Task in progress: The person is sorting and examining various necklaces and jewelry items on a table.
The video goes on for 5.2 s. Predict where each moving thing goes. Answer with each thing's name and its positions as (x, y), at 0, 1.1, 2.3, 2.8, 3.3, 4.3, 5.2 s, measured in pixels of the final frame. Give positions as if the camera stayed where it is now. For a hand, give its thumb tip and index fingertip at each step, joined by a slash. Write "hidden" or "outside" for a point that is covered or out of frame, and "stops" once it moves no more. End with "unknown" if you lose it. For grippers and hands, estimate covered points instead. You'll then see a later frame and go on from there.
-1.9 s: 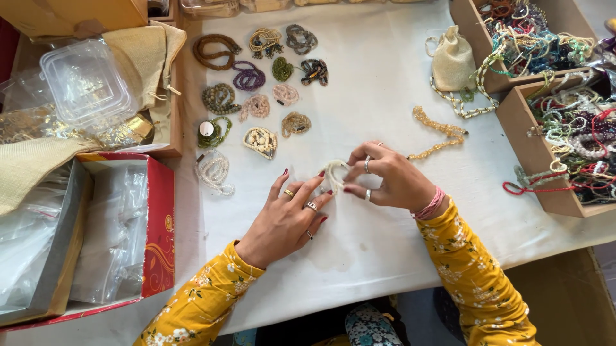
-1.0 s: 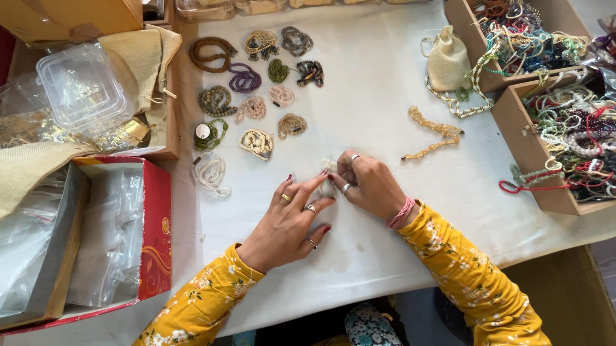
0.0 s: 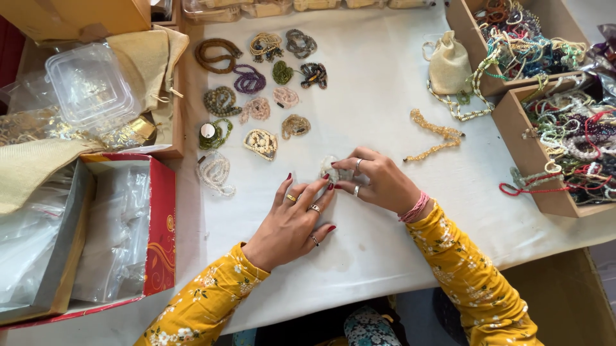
off-white bead necklace: (329, 168) (315, 161) (357, 73) (336, 44) (344, 52) stops
amber chip bead necklace: (436, 135) (436, 135) (436, 135) (436, 135) (436, 135) (385, 197) (370, 179)
left hand: (331, 229)/(329, 190) (335, 238)/(337, 211) (341, 257)/(349, 247) (338, 260)/(345, 253) (334, 264)/(344, 252) (341, 220)/(345, 189) (335, 218)/(350, 203)
right hand: (339, 187)/(333, 166) (331, 173)/(320, 159) (362, 86)/(358, 81) (343, 57)/(338, 36) (360, 118)/(363, 94) (382, 187)/(381, 183) (390, 162)/(391, 155)

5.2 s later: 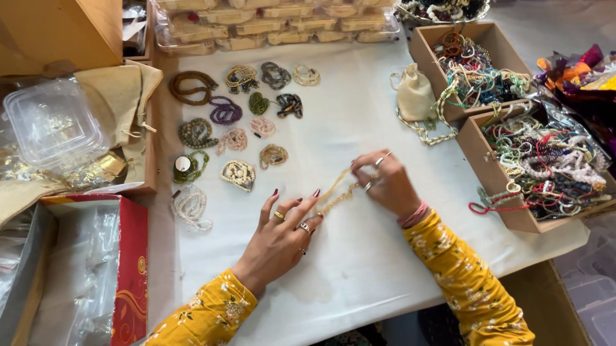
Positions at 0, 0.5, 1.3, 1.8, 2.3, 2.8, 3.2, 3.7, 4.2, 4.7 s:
amber chip bead necklace: (336, 193) (353, 183) (340, 192) (339, 198) (334, 198) (338, 195) (334, 197) (329, 197) stops
left hand: (306, 234)/(319, 218) (311, 231)/(320, 208) (312, 239)/(334, 213) (314, 229)/(303, 214) (309, 223)/(295, 210) (312, 224)/(305, 206) (297, 211)/(291, 208) (283, 218)/(276, 205) (293, 225)/(287, 210) (292, 218)/(284, 205)
right hand: (355, 175)/(355, 169) (379, 165)/(368, 160) (361, 169)/(354, 163) (383, 174)/(378, 170) (373, 183)/(370, 176) (370, 168)/(361, 160) (370, 167)/(364, 160) (369, 169)/(365, 163) (373, 180)/(362, 173) (364, 186)/(360, 176)

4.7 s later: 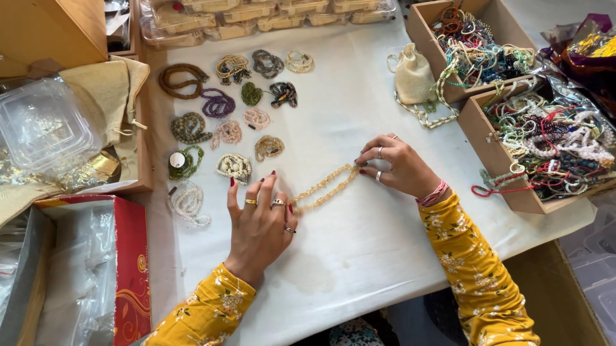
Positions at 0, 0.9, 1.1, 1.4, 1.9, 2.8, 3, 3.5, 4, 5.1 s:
amber chip bead necklace: (324, 187) (329, 180) (329, 180) (329, 180) (327, 180) (333, 175) (295, 186) (338, 172) (338, 168) (333, 177)
left hand: (290, 210)/(281, 197) (300, 211)/(288, 198) (300, 210)/(290, 197) (298, 209)/(287, 197) (298, 210)/(287, 196) (316, 194)/(313, 187) (352, 193)/(359, 177) (332, 164)/(336, 163) (331, 166)/(333, 166) (328, 168)/(332, 177)
right hand: (362, 173)/(358, 164) (367, 162)/(363, 154) (366, 163)/(360, 155) (371, 160)/(364, 152) (365, 160)/(375, 161) (367, 156)/(362, 150) (376, 149)/(364, 144) (370, 153)/(363, 151) (352, 162)/(351, 154) (343, 175)/(342, 169)

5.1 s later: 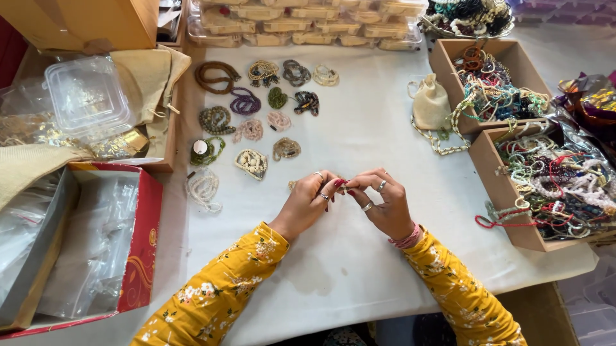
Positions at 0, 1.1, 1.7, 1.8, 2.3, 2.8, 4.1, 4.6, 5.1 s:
amber chip bead necklace: (342, 189) (344, 188) (346, 194) (347, 196) stops
left hand: (338, 181)/(340, 190) (342, 191)/(341, 187) (341, 200)/(340, 195) (343, 201)/(341, 196) (341, 201)/(340, 197) (341, 201)/(342, 194) (341, 199)/(342, 192) (348, 204)/(343, 199) (348, 204)/(343, 199)
right hand: (352, 189)/(351, 183) (354, 184)/(353, 180) (352, 189)/(357, 192) (353, 189)/(358, 194) (361, 195)/(357, 191) (358, 188)/(353, 195) (355, 195)/(353, 189) (356, 197)/(356, 195) (354, 194)/(354, 196)

